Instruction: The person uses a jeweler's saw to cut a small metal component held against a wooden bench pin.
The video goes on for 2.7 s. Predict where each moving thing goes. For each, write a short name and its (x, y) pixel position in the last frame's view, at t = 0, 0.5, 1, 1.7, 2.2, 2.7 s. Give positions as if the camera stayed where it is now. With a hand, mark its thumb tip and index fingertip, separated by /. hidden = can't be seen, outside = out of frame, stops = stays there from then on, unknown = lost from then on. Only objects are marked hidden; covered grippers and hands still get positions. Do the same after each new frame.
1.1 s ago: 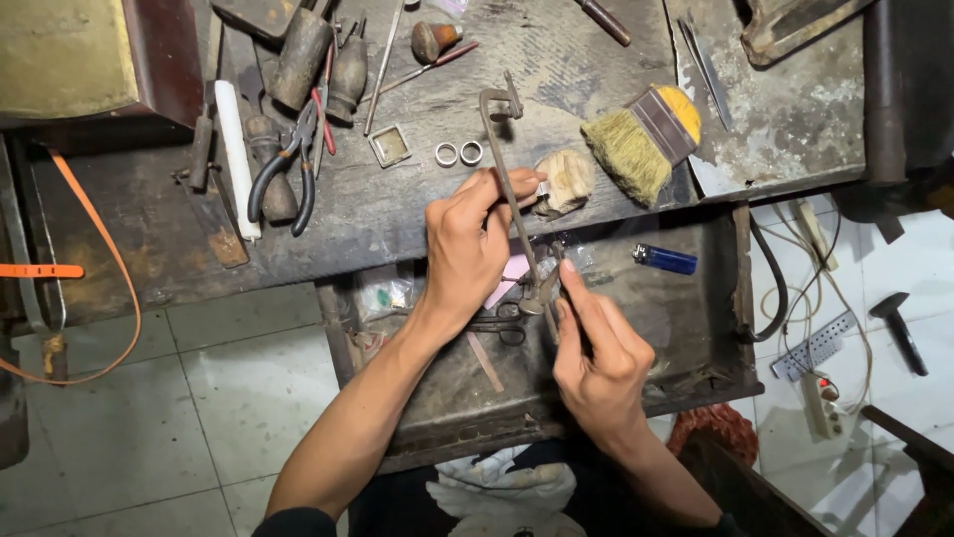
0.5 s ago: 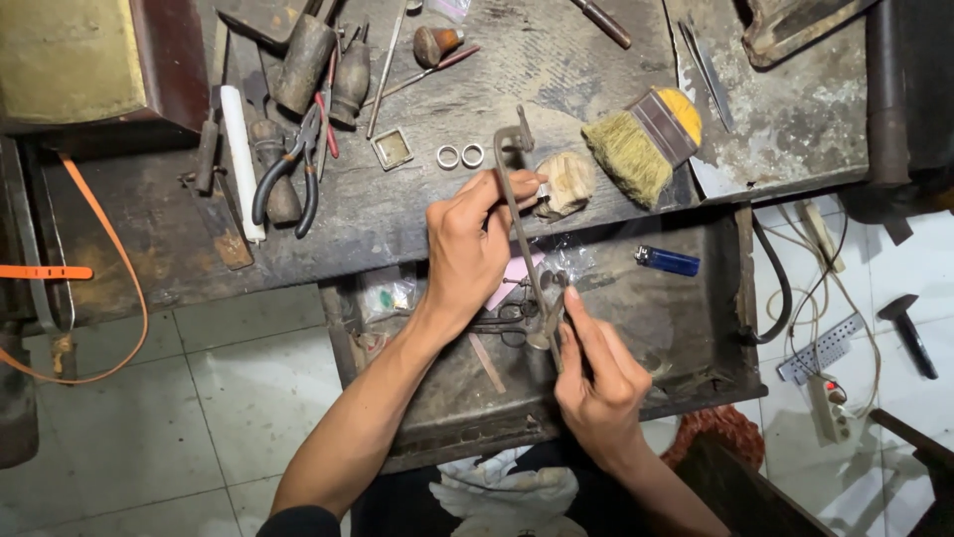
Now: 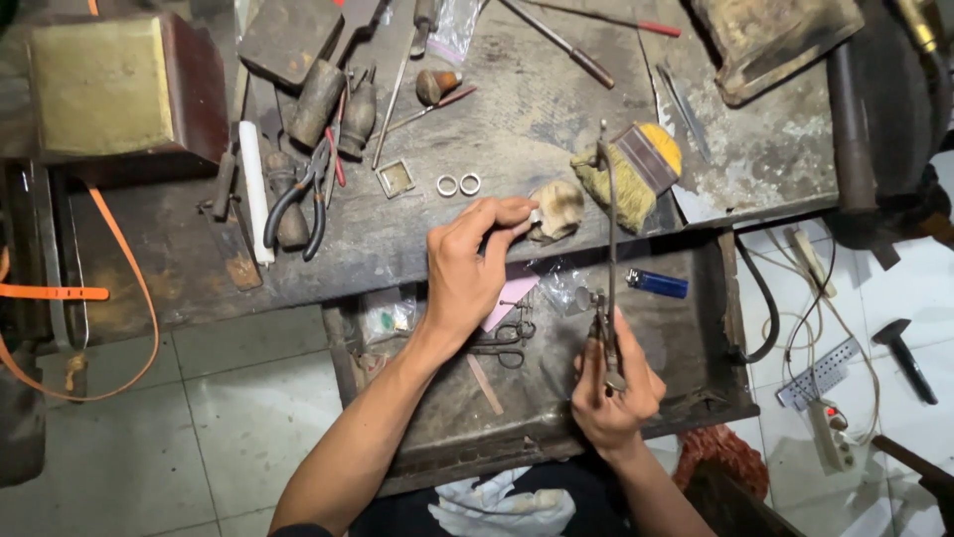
jeweler's saw: (613, 268) (653, 259) (663, 259) (669, 257) (667, 258) (656, 255)
small silver ring: (534, 216) (531, 215) (528, 213) (486, 209) (486, 209) hidden
small silver ring: (470, 183) (470, 183) (470, 183) (470, 183) (470, 183) (507, 192)
left hand: (511, 225)/(525, 222) (521, 220)/(517, 213) (524, 224)/(512, 203) (441, 200)/(441, 163) (480, 203)/(475, 156) (501, 201)/(509, 176)
right hand: (593, 342)/(616, 316) (607, 326)/(629, 301) (613, 323)/(632, 299) (616, 323)/(631, 300) (623, 322)/(637, 298) (611, 323)/(628, 299)

